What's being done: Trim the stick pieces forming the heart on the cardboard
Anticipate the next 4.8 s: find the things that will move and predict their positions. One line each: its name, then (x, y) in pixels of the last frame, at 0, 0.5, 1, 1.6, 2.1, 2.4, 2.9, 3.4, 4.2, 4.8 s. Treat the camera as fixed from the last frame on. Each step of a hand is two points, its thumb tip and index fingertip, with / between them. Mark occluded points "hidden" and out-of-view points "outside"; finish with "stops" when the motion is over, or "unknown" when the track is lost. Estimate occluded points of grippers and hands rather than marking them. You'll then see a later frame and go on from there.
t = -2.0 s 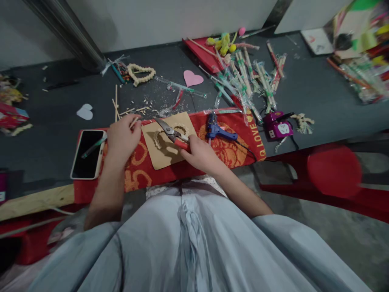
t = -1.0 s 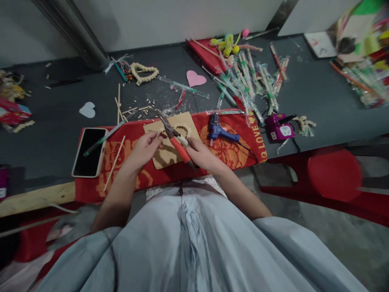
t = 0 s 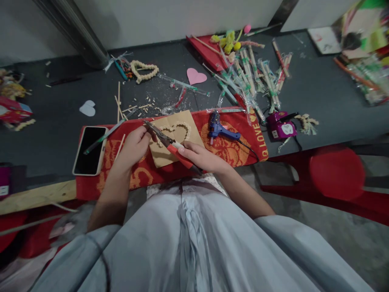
red-handled pliers: (170, 144) (170, 145) (171, 144) (173, 142) (174, 142) (175, 142) (175, 143) (174, 143) (174, 145) (179, 138)
short wooden stick piece: (148, 128) (148, 129) (149, 129) (150, 130) (152, 130) (152, 130) (151, 130) (151, 129) (150, 132) (156, 131)
left hand: (150, 133)/(156, 137) (150, 131)/(149, 139) (156, 127)/(156, 137) (153, 135)/(156, 134) (153, 134)/(155, 141) (154, 132)/(154, 142) (152, 132)/(155, 137) (152, 132)/(152, 142) (154, 134)/(154, 141) (155, 130)/(159, 136)
right hand: (176, 148)/(181, 157) (175, 154)/(182, 157) (175, 162)/(180, 151) (183, 156)/(185, 152) (184, 156)/(186, 152) (183, 159)/(184, 153) (185, 160)/(185, 154) (183, 159)/(185, 155) (183, 160)/(183, 152) (186, 151)/(188, 151)

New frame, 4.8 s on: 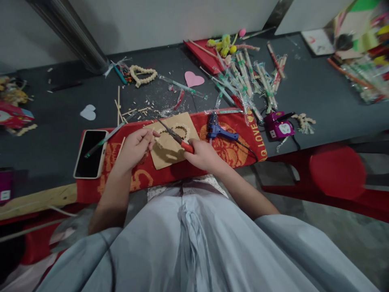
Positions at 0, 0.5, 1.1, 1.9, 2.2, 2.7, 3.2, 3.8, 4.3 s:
red-handled pliers: (179, 140) (180, 136) (186, 137) (192, 133) (194, 132) (185, 131) (171, 141) (177, 153) (174, 157)
short wooden stick piece: (156, 133) (153, 111) (171, 65) (173, 69) (157, 91) (164, 126) (165, 145) (149, 140) (149, 144)
left hand: (154, 132)/(159, 137) (153, 114)/(156, 121) (173, 70)/(172, 68) (174, 75)/(170, 75) (161, 98)/(155, 99) (164, 125)/(164, 133) (172, 143)/(167, 154) (151, 142)/(155, 148) (151, 147)/(154, 152)
right hand: (185, 152)/(187, 152) (189, 150)/(191, 150) (195, 150)/(196, 150) (201, 146)/(202, 147) (200, 145)/(201, 145) (185, 143)/(189, 143) (180, 143)/(180, 152) (182, 154)/(183, 161) (180, 158)/(183, 166)

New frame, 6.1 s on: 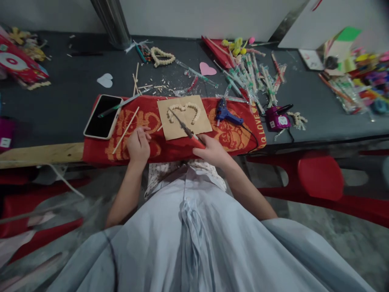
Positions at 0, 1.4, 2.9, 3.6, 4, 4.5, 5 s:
red-handled pliers: (189, 132) (224, 134) (211, 126) (186, 124) (185, 125) stops
short wooden stick piece: (146, 131) hidden (193, 109) (168, 107) (165, 111) stops
left hand: (140, 128)/(149, 131) (181, 117)/(181, 122) (193, 113)/(193, 117) (166, 110)/(168, 116) (163, 114)/(165, 121) stops
right hand: (194, 150)/(193, 145) (225, 152)/(223, 148) (220, 143)/(216, 136) (192, 138)/(194, 135) stops

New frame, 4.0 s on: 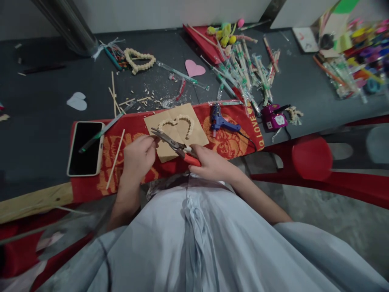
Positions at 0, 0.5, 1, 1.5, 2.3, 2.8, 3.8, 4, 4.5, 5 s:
red-handled pliers: (180, 150) (179, 152) (177, 149) (174, 149) (174, 148) (174, 150) (171, 136) (172, 139) (170, 151) (170, 153)
short wooden stick piece: (156, 138) (153, 140) (153, 137) (147, 138) (148, 138) (146, 136) (140, 132) (138, 131) (143, 130) (145, 135)
right hand: (190, 166)/(191, 160) (189, 168)/(191, 161) (188, 164)/(189, 159) (187, 162)/(183, 150) (187, 163)/(186, 152) (186, 164)/(187, 155) (182, 145)/(183, 148) (187, 145)/(182, 149) (181, 162)/(178, 157) (181, 157)/(178, 159)

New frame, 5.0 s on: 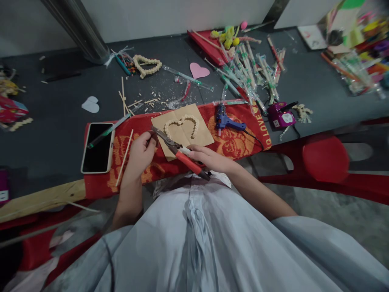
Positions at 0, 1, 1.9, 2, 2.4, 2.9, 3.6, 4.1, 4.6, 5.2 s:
red-handled pliers: (176, 150) (177, 150) (178, 151) (178, 151) (178, 154) (181, 151) (184, 148) (184, 148) (190, 141) (186, 140)
short wooden stick piece: (152, 133) (155, 135) (153, 137) (153, 137) (156, 138) (158, 139) (159, 140) (160, 140) (159, 140) (144, 128)
left hand: (155, 139)/(159, 139) (158, 141)/(157, 147) (155, 143)/(157, 148) (155, 142)/(156, 148) (163, 140)/(163, 140) (164, 143)/(162, 141) (160, 144)/(161, 155) (162, 144)/(162, 155) (158, 141)/(162, 145) (145, 130)/(148, 139)
right hand: (187, 154)/(184, 156) (186, 171)/(190, 160) (188, 169)/(192, 161) (187, 168)/(192, 162) (188, 169)/(189, 163) (192, 162)/(191, 156) (194, 161)/(193, 156) (195, 160)/(194, 157) (197, 153)/(198, 153) (195, 152)/(195, 151)

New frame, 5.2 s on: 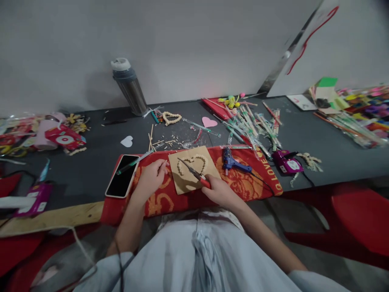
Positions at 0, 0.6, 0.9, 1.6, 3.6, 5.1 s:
red-handled pliers: (197, 175) (189, 179) (189, 177) (198, 164) (207, 154) (208, 155)
short wooden stick piece: (165, 162) (155, 166) (154, 166) hidden hidden hidden
left hand: (166, 164)/(166, 172) (156, 167)/(156, 177) (155, 168)/(155, 176) (157, 131)/(158, 135) (165, 99)/(163, 99) (164, 98)/(162, 99)
right hand: (204, 188)/(204, 187) (199, 190)/(199, 190) (197, 189)/(195, 187) (204, 174)/(202, 172) (213, 161)/(210, 159) (215, 163)/(212, 161)

